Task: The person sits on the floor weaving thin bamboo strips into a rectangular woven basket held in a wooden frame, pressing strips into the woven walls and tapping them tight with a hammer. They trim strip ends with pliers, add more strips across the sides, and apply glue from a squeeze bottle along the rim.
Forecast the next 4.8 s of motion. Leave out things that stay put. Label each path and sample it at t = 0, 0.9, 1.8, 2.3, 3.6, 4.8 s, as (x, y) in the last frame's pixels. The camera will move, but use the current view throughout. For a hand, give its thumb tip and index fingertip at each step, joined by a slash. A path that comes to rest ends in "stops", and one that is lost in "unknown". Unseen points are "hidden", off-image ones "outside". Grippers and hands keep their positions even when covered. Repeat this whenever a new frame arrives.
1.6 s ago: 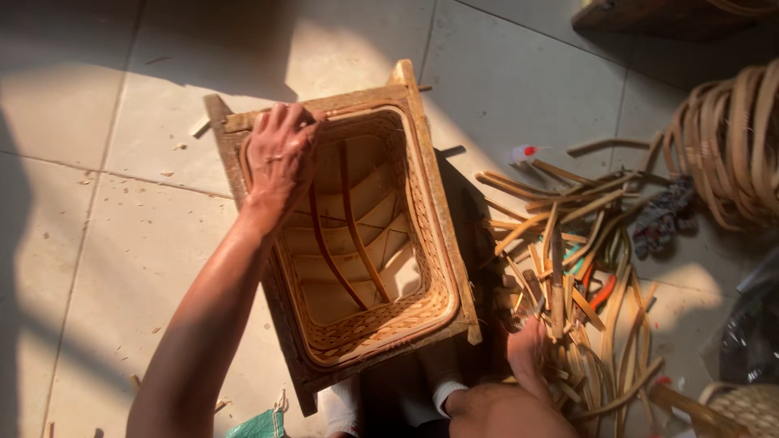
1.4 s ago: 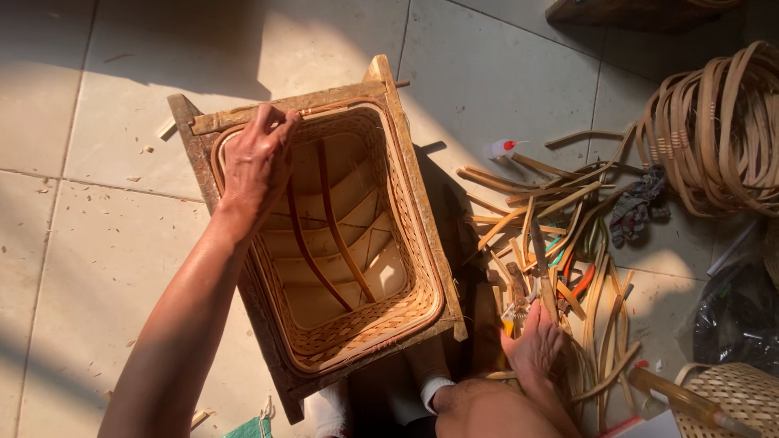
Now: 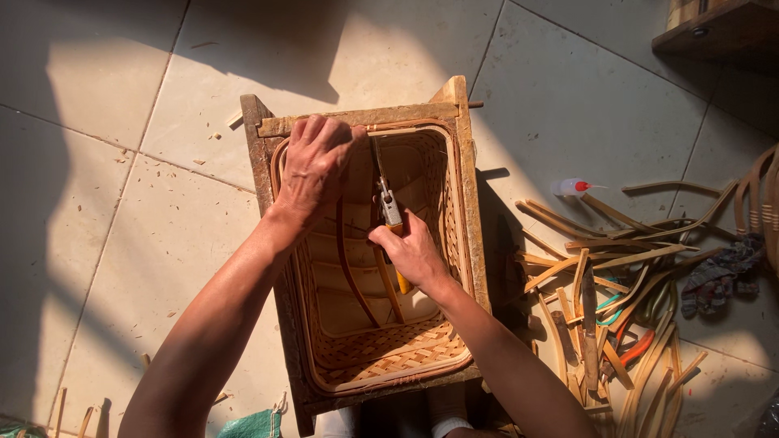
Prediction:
woven basket in wooden frame: (371, 255) (372, 252) (373, 257) (372, 257) (371, 254) (378, 227)
yellow-handled pruning shears: (391, 217) (391, 192) (610, 227) (624, 276) stops
left hand: (351, 145)/(361, 129) (356, 154)/(364, 130) (347, 145)/(371, 119) (365, 149)/(376, 134) (364, 163)/(371, 149) (378, 125)/(378, 124)
right hand: (375, 232)/(383, 235) (379, 214)/(383, 215) (569, 231)/(578, 213) (606, 253)/(661, 235) (382, 145)/(383, 144) (479, 305)/(477, 301)

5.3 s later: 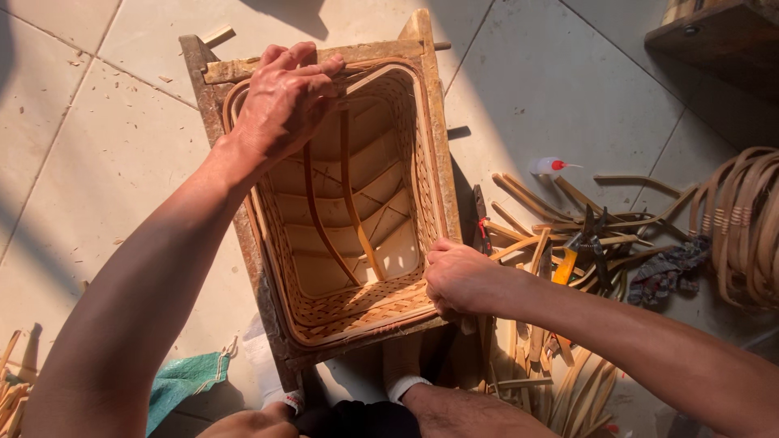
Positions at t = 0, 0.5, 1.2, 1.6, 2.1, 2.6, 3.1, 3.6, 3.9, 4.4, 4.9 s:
woven basket in wooden frame: (338, 201) (327, 203) (344, 201) (346, 201) (342, 207) (335, 206) (351, 200) (355, 201) (357, 198) (345, 211) (348, 214)
ball-peen hammer: hidden (474, 338) (539, 360) (451, 366) (542, 337) (536, 312) (404, 328) (407, 331) (398, 368) (436, 309) (491, 169)
left hand: (336, 93)/(330, 99) (322, 108)/(320, 101) (337, 89)/(333, 96) (341, 94)/(337, 94) (335, 93)/(329, 98) (344, 90)/(328, 99) (347, 93)/(335, 95) (352, 91)/(343, 88) (349, 88)/(347, 80) (337, 96)/(328, 94) (336, 100)/(327, 95)
right hand: (445, 313)/(451, 306) (474, 347)/(478, 336) (516, 363)/(512, 346) (429, 372)/(428, 347) (519, 345)/(522, 328) (462, 296)/(463, 276) (383, 330)/(374, 298) (382, 340)/(375, 309) (374, 387)/(361, 351) (428, 317)/(416, 295) (470, 127)/(461, 121)

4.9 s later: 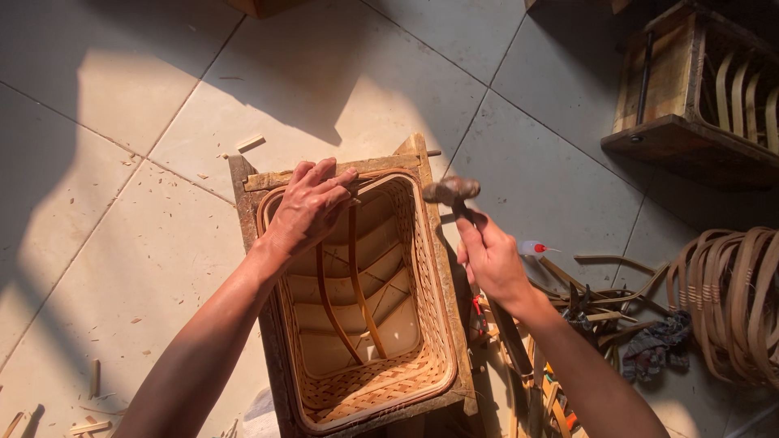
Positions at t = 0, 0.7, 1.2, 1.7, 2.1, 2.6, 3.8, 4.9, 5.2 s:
woven basket in wooden frame: (355, 298) (357, 296) (373, 287) (371, 286) (374, 287) (357, 297) (353, 305) (340, 308) (339, 302)
ball-peen hammer: (481, 262) (463, 213) (448, 233) (293, 224) (339, 374) (516, 318) (505, 348) stops
left hand: (350, 201)/(342, 197) (350, 200)/(344, 197) (347, 193)/(360, 186) (361, 198)/(360, 188) (355, 192)/(362, 187) (339, 198)/(339, 198) (318, 218)/(333, 203) (311, 219)/(314, 214) (311, 218)/(312, 212)
right hand: (461, 227)/(453, 220) (441, 173)/(440, 197) (432, 214)/(425, 199) (271, 227)/(272, 198) (322, 386)/(307, 341) (495, 315)/(504, 288) (286, 257)/(282, 254) (283, 334)/(295, 341) (265, 332)/(256, 319)

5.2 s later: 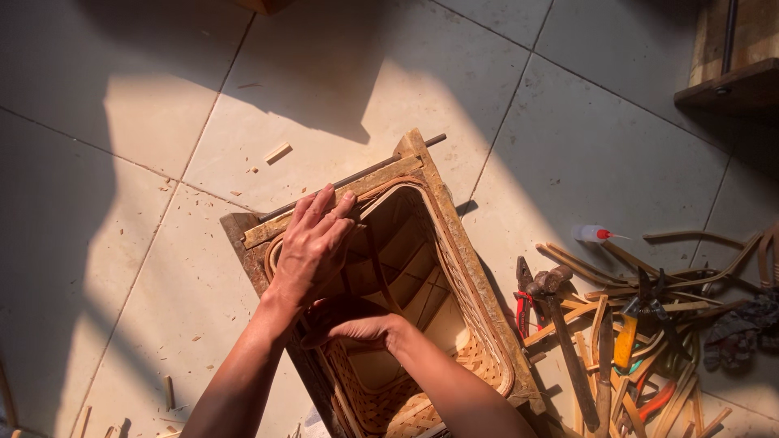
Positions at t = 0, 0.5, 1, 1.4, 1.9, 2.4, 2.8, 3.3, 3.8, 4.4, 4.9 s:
woven basket in wooden frame: (383, 314) (385, 314) (387, 311) (387, 310) (376, 314) (357, 302) (357, 304) (370, 307) (375, 306) (384, 306) (385, 307)
long curved bamboo strip: (609, 280) (609, 280) (609, 280) (609, 280) (609, 280) (609, 280) (607, 283) outside (458, 278) (459, 282) (457, 288)
left hand: (346, 226)/(345, 220) (343, 222)/(341, 217) (343, 220)/(341, 194) (342, 221)/(343, 199) (339, 215)/(342, 200) (312, 216)/(315, 203) (313, 217)/(314, 206) (335, 206)/(338, 198) (344, 204)/(347, 197) (350, 203)/(354, 193) (349, 214)/(368, 187)
right hand: (312, 343)/(303, 330) (307, 329)/(294, 315) (462, 257)/(428, 246) (456, 266)/(428, 253) (443, 264)/(414, 248) (658, 289)/(659, 289) (572, 260)/(572, 260) outside (415, 201)/(408, 172) (406, 219)/(398, 194) (390, 227)/(380, 205)

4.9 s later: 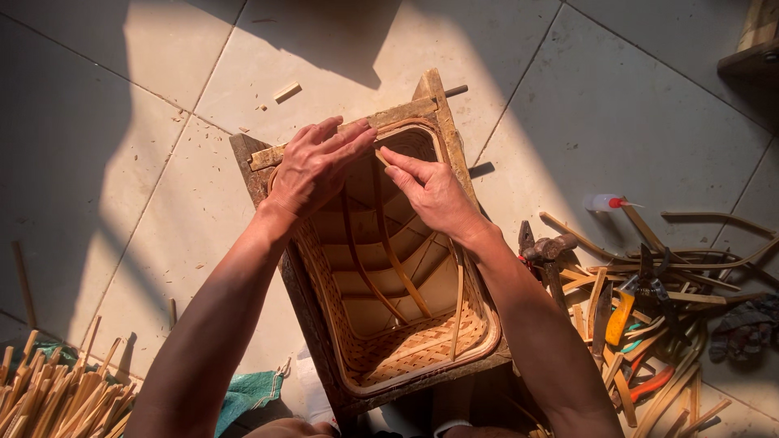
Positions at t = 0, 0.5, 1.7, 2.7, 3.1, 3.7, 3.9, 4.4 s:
woven basket in wooden frame: (380, 255) (381, 257) (311, 265) (346, 267) (349, 268) (320, 259) (320, 266) (320, 259)
ball-peen hammer: (556, 286) (556, 286) (567, 288) (231, 357) (252, 348) (192, 251) (168, 249) (196, 237)
long curved bamboo strip: (454, 241) (452, 248) (307, 208) stops
left hand: (351, 158)/(372, 128) (343, 161)/(372, 138) (199, 295)/(171, 289) (239, 304)/(212, 302) (241, 308)/(211, 304) (246, 271)/(168, 249) (244, 269)/(165, 252) (245, 268)/(173, 249)
right hand: (391, 173)/(383, 150) (382, 180)/(379, 155) (545, 278)/(558, 268) (268, 286)/(250, 313) (274, 291)/(259, 319) (234, 217)/(240, 207) (201, 204)/(216, 204) (213, 191)/(231, 194)

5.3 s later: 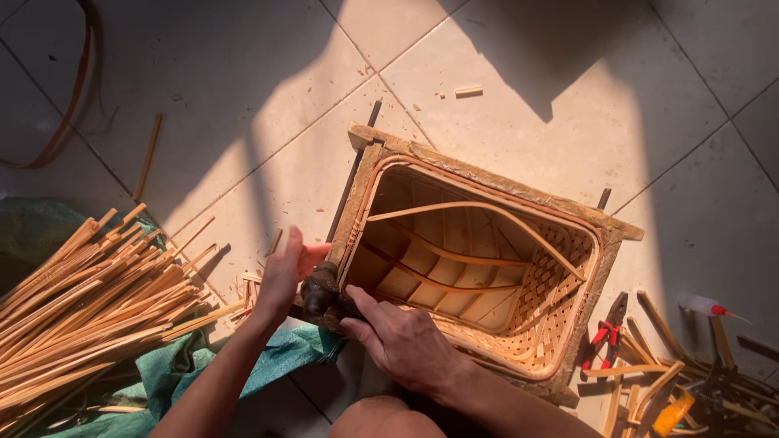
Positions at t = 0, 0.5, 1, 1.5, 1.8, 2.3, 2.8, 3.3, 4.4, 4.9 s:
woven basket in wooden frame: (463, 268) (463, 268) (435, 274) (424, 273) (443, 279) (419, 270) (439, 270) (435, 275) stops
ball-peen hammer: (371, 319) (394, 337) outside outside (660, 387) (604, 366) (604, 366) (604, 366) (604, 366) hidden
red-handled pliers: (607, 332) (607, 332) (607, 332) (607, 332) (607, 332) (599, 342) (620, 353) (577, 311) (589, 309) (577, 310)
left hand: (291, 227)/(325, 243) (297, 240)/(315, 241) (464, 398)/(489, 350) (449, 383)/(474, 352) (496, 295)/(527, 276) (540, 231)/(527, 204) (547, 207)/(545, 198) (554, 215)/(553, 206) (555, 219)/(551, 214) (547, 221)/(547, 216)
right hand: (349, 325)/(355, 285) (377, 338)/(378, 295) (631, 406)/(617, 382) (576, 415)/(577, 382) (594, 359)/(607, 341) (565, 352)/(578, 344) (614, 359)/(610, 360) (574, 339)/(548, 313) (585, 326)/(567, 325) (573, 329)/(549, 312)

